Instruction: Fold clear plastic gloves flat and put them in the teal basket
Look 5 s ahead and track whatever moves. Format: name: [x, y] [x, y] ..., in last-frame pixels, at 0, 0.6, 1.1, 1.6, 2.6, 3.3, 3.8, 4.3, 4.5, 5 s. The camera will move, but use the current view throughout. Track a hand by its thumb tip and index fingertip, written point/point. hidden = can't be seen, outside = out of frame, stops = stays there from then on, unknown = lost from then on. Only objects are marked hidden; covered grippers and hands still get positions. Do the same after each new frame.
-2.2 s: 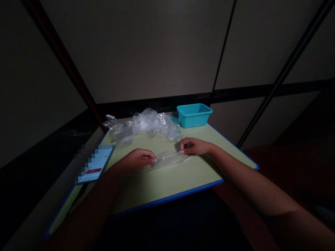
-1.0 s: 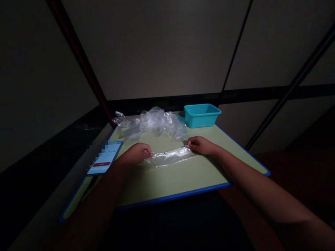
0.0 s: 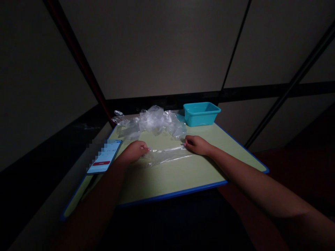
left hand: [151, 150]/[146, 153] [150, 149]/[144, 152] [149, 149]/[145, 152] [147, 150]/[143, 152] [144, 151]/[140, 152] [143, 149]/[140, 151] stops
right hand: [185, 145]/[188, 146] [187, 145]/[187, 146] [185, 145]/[188, 146] [186, 146]/[188, 146] [186, 145]/[187, 145] [186, 144]/[188, 145] [186, 144]/[188, 145] [189, 142]/[189, 142] [192, 139]/[192, 137] [181, 153]/[175, 141]

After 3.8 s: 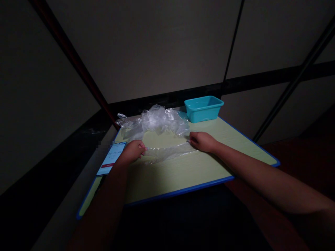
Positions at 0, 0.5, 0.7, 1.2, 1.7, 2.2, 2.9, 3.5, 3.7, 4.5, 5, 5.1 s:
left hand: [146, 149]/[144, 151] [146, 148]/[145, 150] [146, 148]/[145, 150] [146, 148]/[145, 150] [146, 145]/[145, 148] [178, 154]/[173, 144] [190, 150]/[178, 142] [159, 159]/[152, 149] [153, 159]/[144, 150] [184, 151]/[177, 142] [158, 153]/[152, 145] [158, 154]/[152, 146]
right hand: [190, 141]/[192, 141] [192, 139]/[192, 138] [196, 135]/[195, 133] [185, 150]/[178, 138] [182, 154]/[176, 141] [182, 155]/[177, 141] [183, 155]/[177, 141] [182, 157]/[177, 141] [181, 156]/[177, 140] [182, 156]/[177, 141] [181, 156]/[176, 140] [180, 154]/[175, 138]

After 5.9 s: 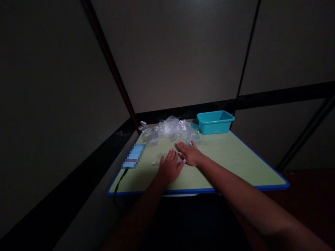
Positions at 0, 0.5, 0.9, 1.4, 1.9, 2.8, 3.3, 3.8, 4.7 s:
left hand: [183, 161]/[178, 153] [181, 162]/[177, 153] [174, 161]/[173, 153] [175, 161]/[173, 154] [175, 162]/[173, 153] [170, 160]/[169, 152] [169, 160]/[167, 153] [177, 157]/[179, 149] [178, 158]/[179, 149]

